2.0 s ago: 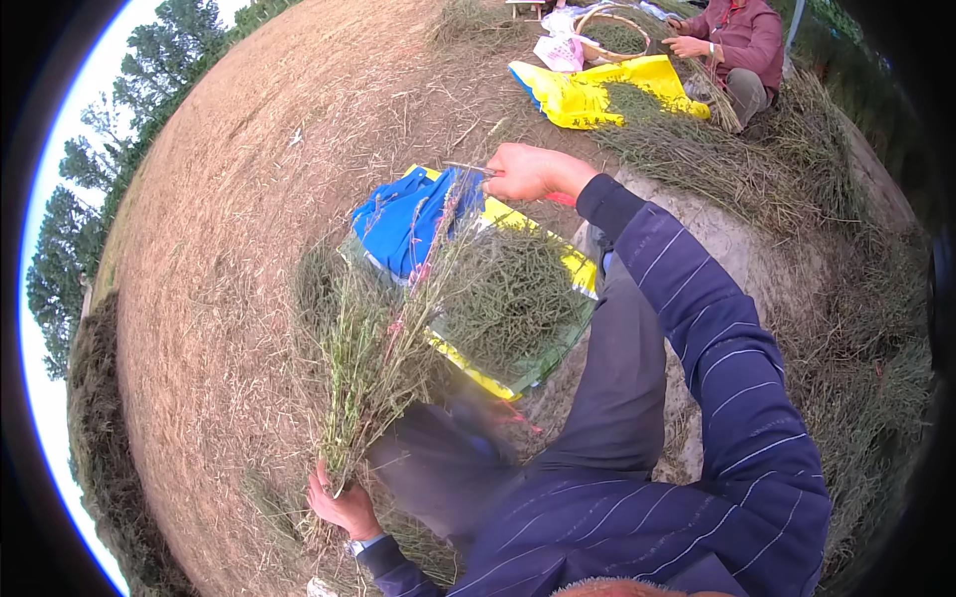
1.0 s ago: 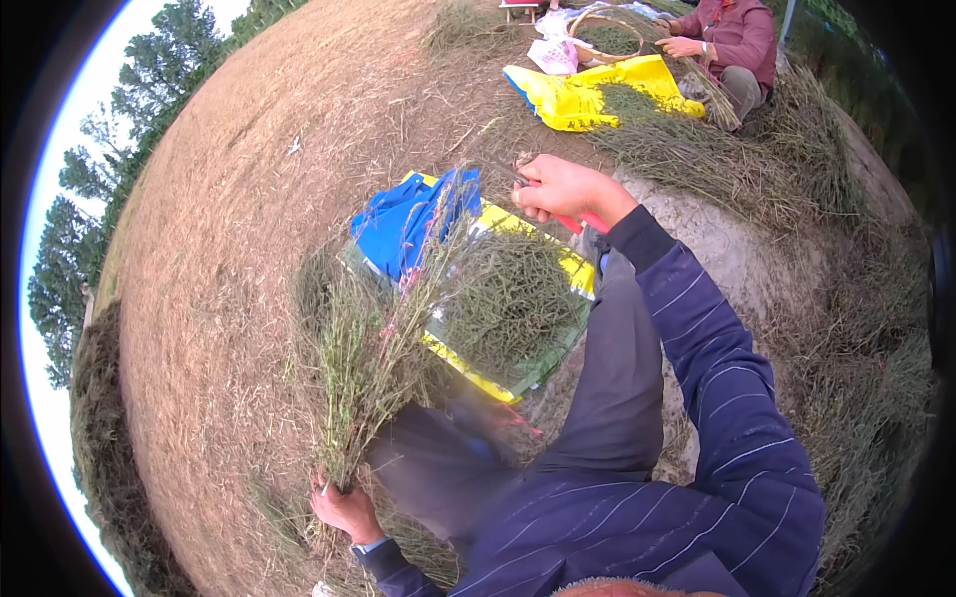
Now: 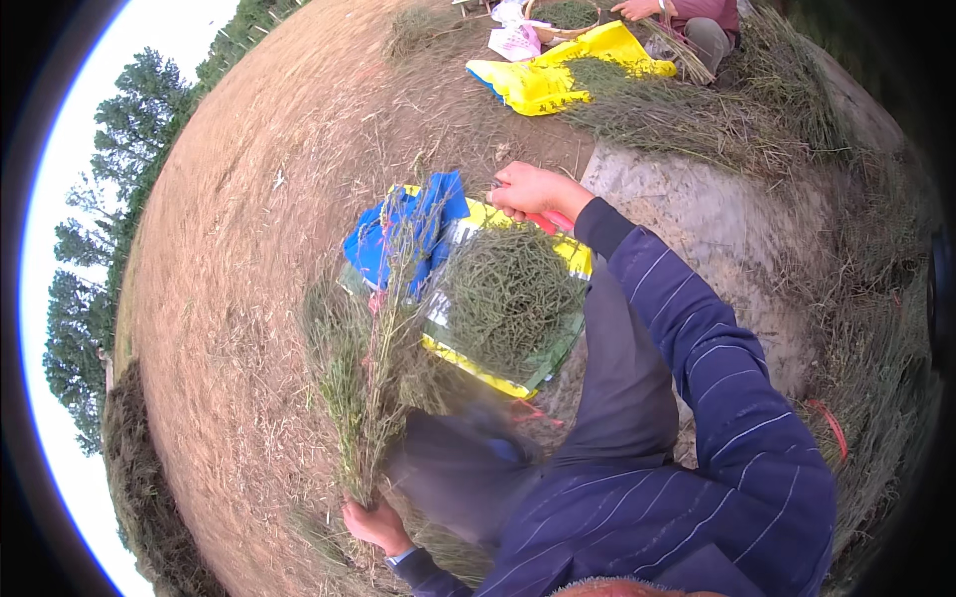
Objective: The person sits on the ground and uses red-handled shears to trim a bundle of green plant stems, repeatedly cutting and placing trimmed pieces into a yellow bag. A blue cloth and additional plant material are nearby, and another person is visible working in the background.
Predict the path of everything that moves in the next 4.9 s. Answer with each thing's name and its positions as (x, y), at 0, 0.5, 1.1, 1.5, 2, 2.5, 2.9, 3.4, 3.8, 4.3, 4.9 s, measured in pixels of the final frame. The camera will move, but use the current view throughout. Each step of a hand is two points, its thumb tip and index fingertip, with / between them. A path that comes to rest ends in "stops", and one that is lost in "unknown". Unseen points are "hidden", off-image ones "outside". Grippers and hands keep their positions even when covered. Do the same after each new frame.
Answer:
red-handled shears: (511, 204) (474, 223) (469, 224) (463, 221) (455, 217) (461, 219) (448, 211) (464, 227) (442, 245) (445, 238) (438, 227)
bundle of green plant stems: (370, 370) (368, 370) (366, 368) (366, 364) (365, 364) (349, 373) (350, 369) (343, 363) (342, 363) (343, 358) (349, 351)
left hand: (374, 487)/(345, 487) (372, 492)/(345, 486) (371, 491)/(347, 489) (373, 490)/(347, 485) (372, 495)/(345, 486) (376, 484)/(355, 483) (373, 484)/(350, 480) (370, 477)/(352, 470) (372, 479)/(356, 470) (373, 477)/(358, 468) (379, 476)/(365, 468)
right hand: (490, 197)/(502, 204) (449, 229)/(458, 237) (445, 226)/(454, 234) (432, 222)/(441, 228) (424, 210)/(437, 218) (433, 220)/(445, 227) (412, 203)/(427, 209) (434, 226)/(447, 232) (414, 247)/(432, 253) (418, 232)/(435, 240) (414, 222)/(430, 234)

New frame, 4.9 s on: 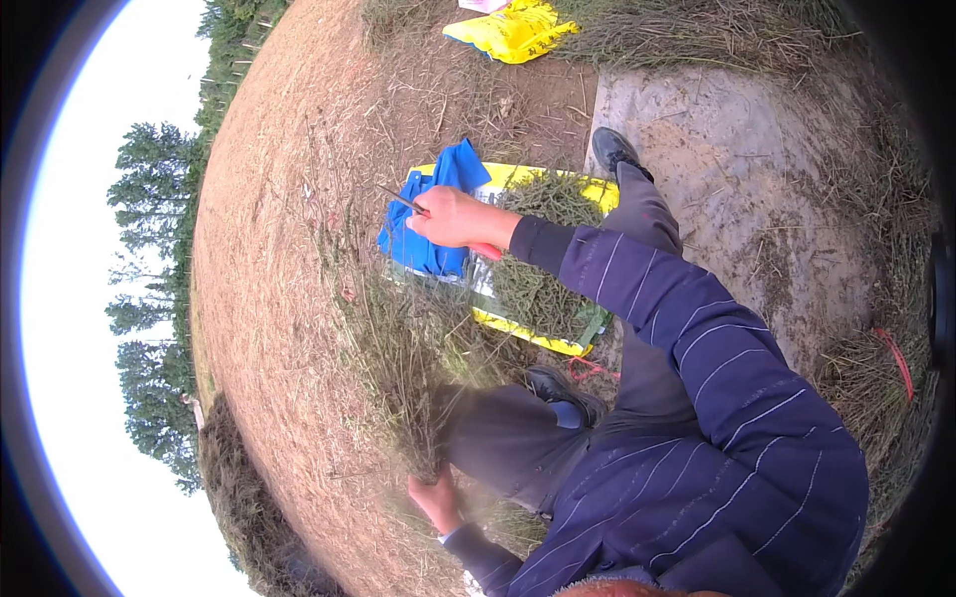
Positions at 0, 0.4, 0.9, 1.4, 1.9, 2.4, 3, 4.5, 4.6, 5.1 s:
red-handled shears: (435, 219) (456, 227) (449, 268) (454, 244) (425, 254) (423, 269) (421, 273) (407, 229) (407, 229) (402, 236)
right hand: (408, 223)/(430, 228) (431, 238)/(449, 238) (436, 284)/(449, 277) (437, 261)/(454, 257) (416, 265)/(431, 263) (419, 279)/(430, 274) (417, 284)/(429, 280) (420, 236)/(419, 232) (424, 236)/(422, 231) (423, 241)/(419, 239)

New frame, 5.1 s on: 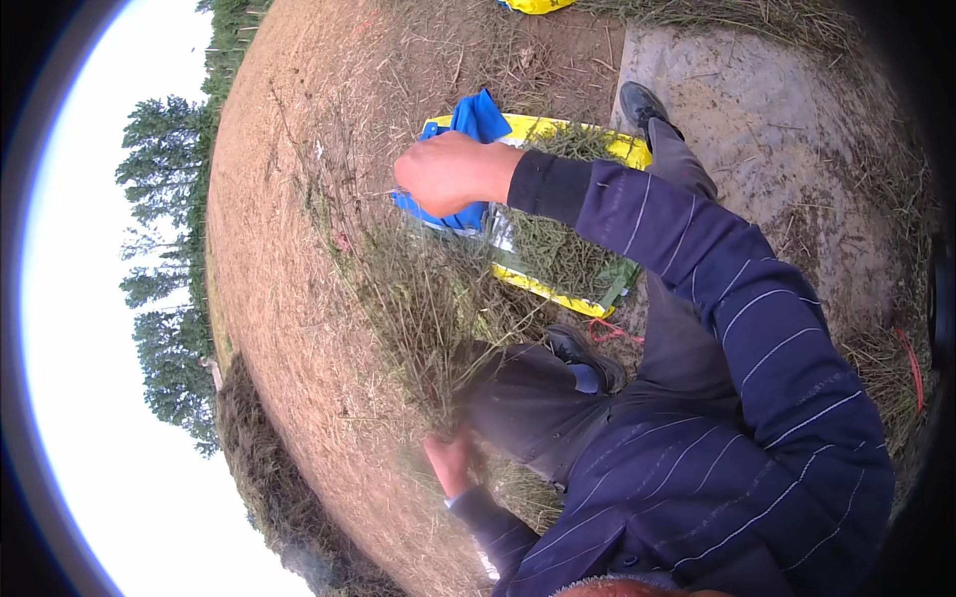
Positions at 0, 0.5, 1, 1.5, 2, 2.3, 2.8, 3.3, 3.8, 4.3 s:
red-handled shears: (417, 187) (419, 189) (429, 184) (419, 184) (415, 186) (422, 189) (497, 149) (480, 194) (509, 197) (505, 175)
bundle of green plant stems: (406, 313) (411, 309) (408, 311) (408, 311) (406, 312) (408, 310) (415, 315) (407, 297) (423, 299) (428, 304)
left hand: (470, 423)/(458, 416) (470, 422)/(459, 414) (470, 424)/(458, 416) (468, 423)/(455, 414) (468, 425)/(455, 417) (466, 423)/(453, 415) (467, 419)/(456, 412) (449, 391)/(424, 397) (452, 400)/(424, 397) (449, 403)/(425, 398)
right hand: (440, 192)/(436, 190) (446, 193)/(439, 191) (451, 188)/(446, 187) (430, 194)/(433, 193) (437, 197)/(431, 194) (429, 196)/(436, 194) (471, 154)/(486, 155) (454, 214)/(470, 213) (475, 203)/(508, 203) (470, 177)/(491, 188)

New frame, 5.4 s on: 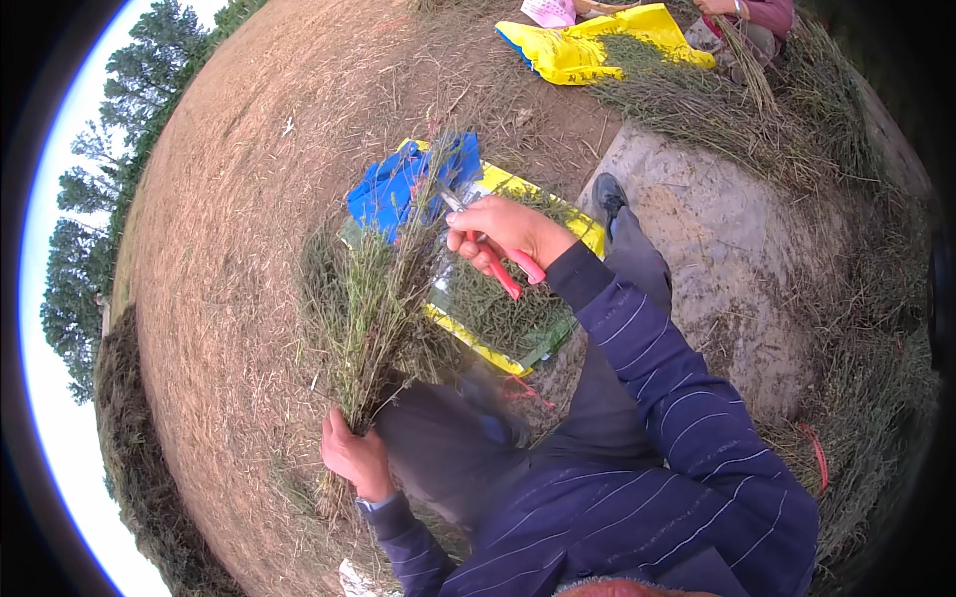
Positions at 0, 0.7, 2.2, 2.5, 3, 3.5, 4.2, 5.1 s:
red-handled shears: (481, 239) (534, 245) (518, 200) (517, 242) (536, 257) (524, 214) (538, 188) (536, 237)
left hand: (361, 428)/(339, 408) (366, 428)/(340, 404) (373, 428)/(345, 402) (377, 424)/(341, 404) (372, 423)/(339, 409) (375, 423)/(343, 408) (379, 426)/(345, 407) (385, 427)/(352, 404)
right hand: (449, 221)/(458, 246) (505, 234)/(512, 254) (482, 200)/(485, 197) (490, 240)/(498, 239) (495, 261)/(495, 258) (498, 203)/(489, 195) (516, 175)/(502, 158) (512, 244)/(534, 237)

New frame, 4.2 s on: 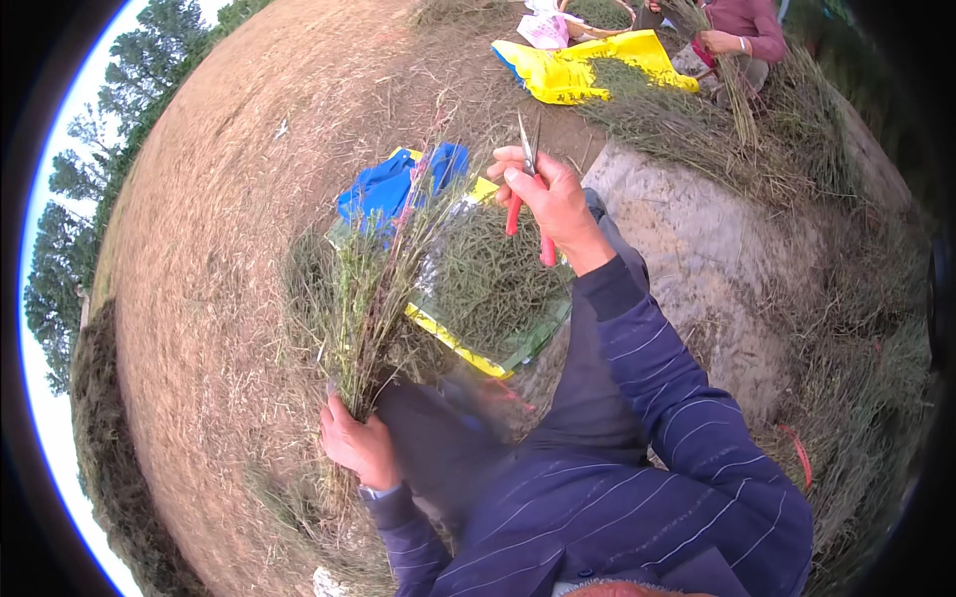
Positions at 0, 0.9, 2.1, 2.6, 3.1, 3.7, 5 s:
red-handled shears: (530, 185) (526, 230) (559, 238) (555, 247) (510, 238) stops
right hand: (511, 172)/(499, 157) (505, 235)/(524, 231) (530, 242)/(554, 254) (533, 253)/(534, 266) (488, 231)/(489, 244) (487, 231)/(483, 239) (491, 236)/(483, 238)

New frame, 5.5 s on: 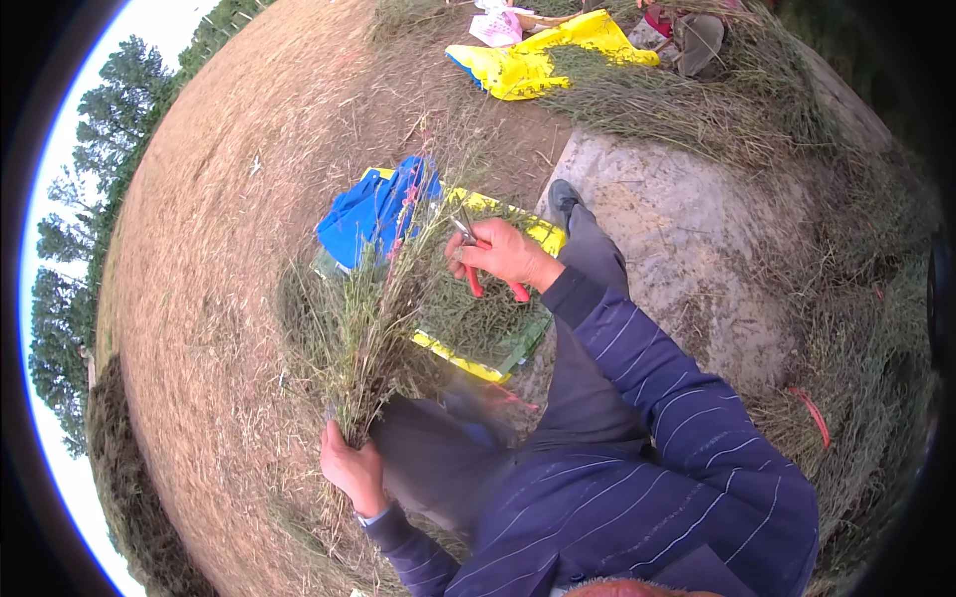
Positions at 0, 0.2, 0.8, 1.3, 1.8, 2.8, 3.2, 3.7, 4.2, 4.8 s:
left hand: (360, 441)/(341, 428) (360, 440)/(342, 427) (357, 440)/(341, 424) (358, 435)/(345, 418) (361, 431)/(347, 412) stops
right hand: (458, 253)/(450, 256) (454, 250)/(449, 255) (455, 242)/(455, 252) (455, 240)/(460, 252) (455, 245)/(462, 256) (473, 245)/(480, 269) (455, 238)/(466, 259) (459, 244)/(472, 267) (467, 247)/(483, 264) (455, 242)/(470, 265)

